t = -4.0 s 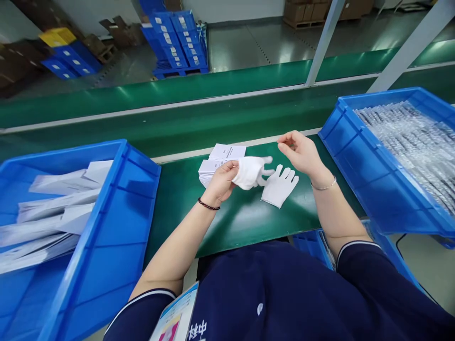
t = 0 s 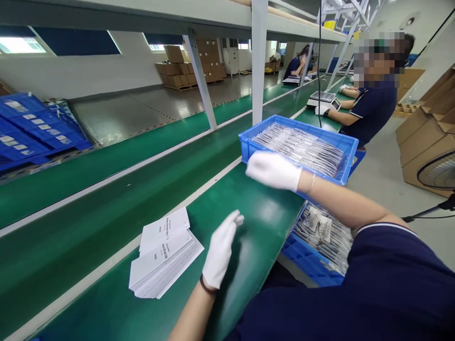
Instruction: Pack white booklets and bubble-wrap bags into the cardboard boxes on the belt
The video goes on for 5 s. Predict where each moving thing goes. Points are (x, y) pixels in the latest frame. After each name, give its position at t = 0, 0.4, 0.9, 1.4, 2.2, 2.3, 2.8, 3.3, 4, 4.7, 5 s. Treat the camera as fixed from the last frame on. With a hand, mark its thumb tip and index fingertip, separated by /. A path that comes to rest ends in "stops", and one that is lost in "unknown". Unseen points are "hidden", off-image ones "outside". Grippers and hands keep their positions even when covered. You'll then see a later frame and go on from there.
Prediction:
bunch of bubble-wrap bags: hidden hidden (297, 147) (274, 161) (238, 183) (241, 184) (242, 181) stops
bunch of bubble-wrap bags: hidden hidden hidden hidden (288, 148) (288, 148) (288, 148) (292, 146) (265, 173) (228, 211) (220, 215)
left hand: (236, 223)/(239, 212) (255, 264)/(261, 253) (252, 262)/(260, 250) (252, 262)/(260, 252) (249, 263)/(257, 253) (249, 263)/(257, 253) (247, 260)/(257, 251) (248, 254)/(252, 244) (248, 251)/(253, 236) (222, 231)/(221, 221) (212, 250)/(218, 237)
right hand: (262, 158)/(265, 162) (291, 160)/(294, 156) (289, 160)/(292, 156) unknown

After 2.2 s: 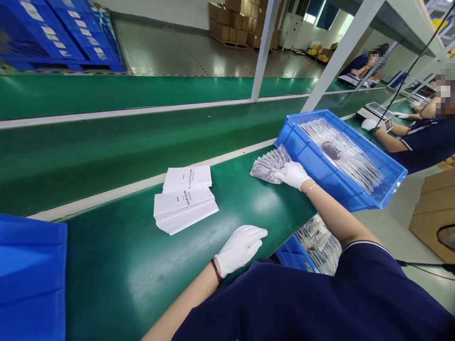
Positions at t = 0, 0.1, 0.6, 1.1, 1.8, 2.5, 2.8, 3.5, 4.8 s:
bunch of bubble-wrap bags: (332, 151) (332, 151) (332, 151) (338, 150) (302, 166) (253, 187) (248, 188) (253, 187) (253, 187)
left hand: (261, 242)/(269, 236) (261, 242)/(269, 236) (260, 238)/(270, 234) (261, 233)/(266, 227) (268, 231)/(274, 220) (245, 203)/(243, 193) (236, 216)/(241, 206) (179, 173)/(195, 155) (140, 181)/(149, 184)

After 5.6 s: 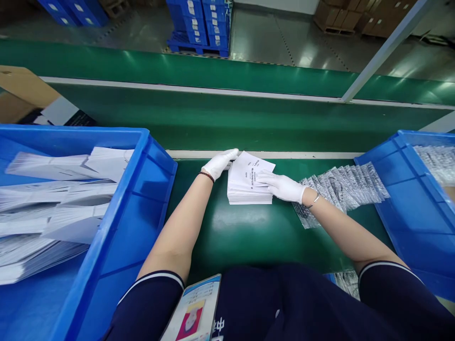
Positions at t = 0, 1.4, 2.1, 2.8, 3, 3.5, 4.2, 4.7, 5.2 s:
stack of white booklets: (250, 180) (252, 226) (250, 216) stops
white booklet: hidden (259, 218) (259, 193) (262, 185) (258, 191) (268, 182) (215, 161) (209, 158) (213, 181)
bubble-wrap bag: hidden hidden hidden hidden hidden hidden (297, 198) (297, 182) (222, 119)
left hand: (241, 151)/(241, 155) (223, 209)/(229, 202) (244, 194)/(240, 189) (235, 188)/(236, 189) (233, 180)/(239, 183) (230, 181)/(227, 175) (207, 172)/(204, 164) (203, 171)/(199, 162) (201, 169)/(209, 172)
right hand: (268, 191)/(254, 185) (270, 215)/(263, 196) (276, 186)/(275, 172) (281, 186)/(281, 187) (277, 188)/(278, 190) (286, 184)/(286, 185) (301, 209)/(307, 206) (299, 188)/(301, 175) (232, 120)/(228, 114)

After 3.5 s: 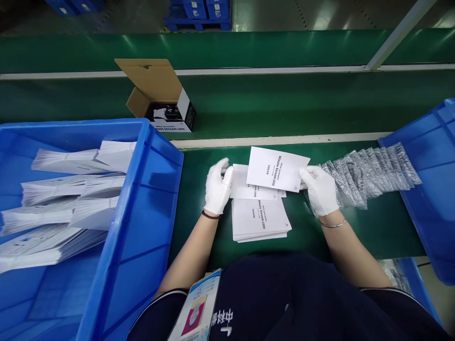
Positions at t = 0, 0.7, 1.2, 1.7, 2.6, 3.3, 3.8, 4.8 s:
white booklet: (277, 170) (226, 150) (214, 144) (208, 170) (222, 133) (376, 96) stops
bubble-wrap bag: hidden (309, 186) (310, 169) (224, 101) (234, 106) hidden hidden hidden
white booklet: hidden hidden hidden hidden hidden (260, 193) (259, 195) (242, 167)
left hand: (236, 169)/(233, 163) (212, 161)/(208, 153) (208, 160)/(204, 151) (205, 158)/(215, 161) (207, 154)/(214, 148) (228, 167)/(228, 160) (233, 173)/(238, 169) (230, 173)/(221, 153)
right hand: (297, 171)/(297, 173) (313, 197)/(320, 195) (312, 176)/(315, 161) (235, 101)/(230, 93) (232, 145)/(221, 143) (264, 170)/(261, 158) (291, 209)/(271, 193) (302, 188)/(295, 184)

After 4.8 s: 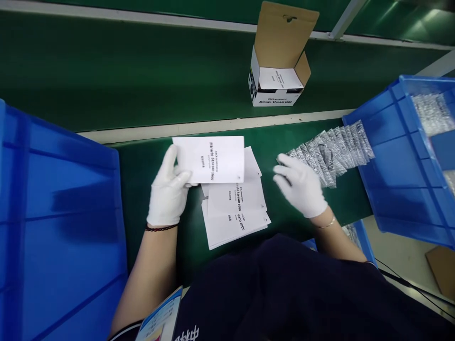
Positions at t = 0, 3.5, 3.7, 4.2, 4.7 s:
white booklet: (210, 159) (179, 137) (179, 141) (182, 140) (164, 135)
bubble-wrap bag: (295, 161) (272, 144) (185, 86) (112, 60) (138, 73)
left hand: (193, 171)/(176, 145) (163, 157)/(165, 149) (162, 157)/(165, 147) (167, 155)/(170, 145) (159, 154)/(146, 142)
right hand: (280, 178)/(272, 173) (265, 141)/(262, 128) (185, 86)/(180, 83) (118, 58)/(112, 55) (138, 67)/(135, 59)

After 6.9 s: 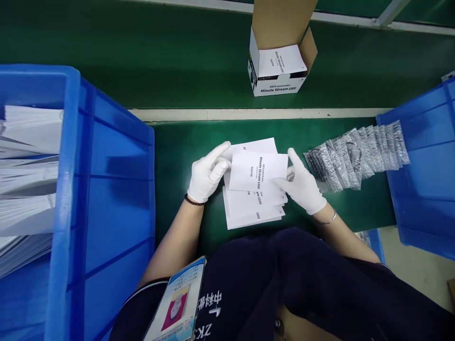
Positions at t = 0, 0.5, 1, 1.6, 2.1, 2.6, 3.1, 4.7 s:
white booklet: (258, 171) (251, 174) (220, 137) (200, 133) (198, 130) (197, 128) (195, 125) (188, 132)
bubble-wrap bag: (316, 169) (316, 169) (316, 162) (319, 149) (306, 149) (306, 150) (304, 145) (300, 145)
left hand: (226, 161)/(228, 143) (241, 167)/(237, 160) (201, 141)/(203, 133) (185, 140)/(192, 133) unknown
right hand: (273, 180)/(287, 150) (282, 167)/(281, 162) (314, 174)/(320, 167) (320, 143)/(314, 133) (308, 142)/(301, 144) (310, 138)/(299, 138) (301, 143)/(297, 138) (297, 144)/(294, 137)

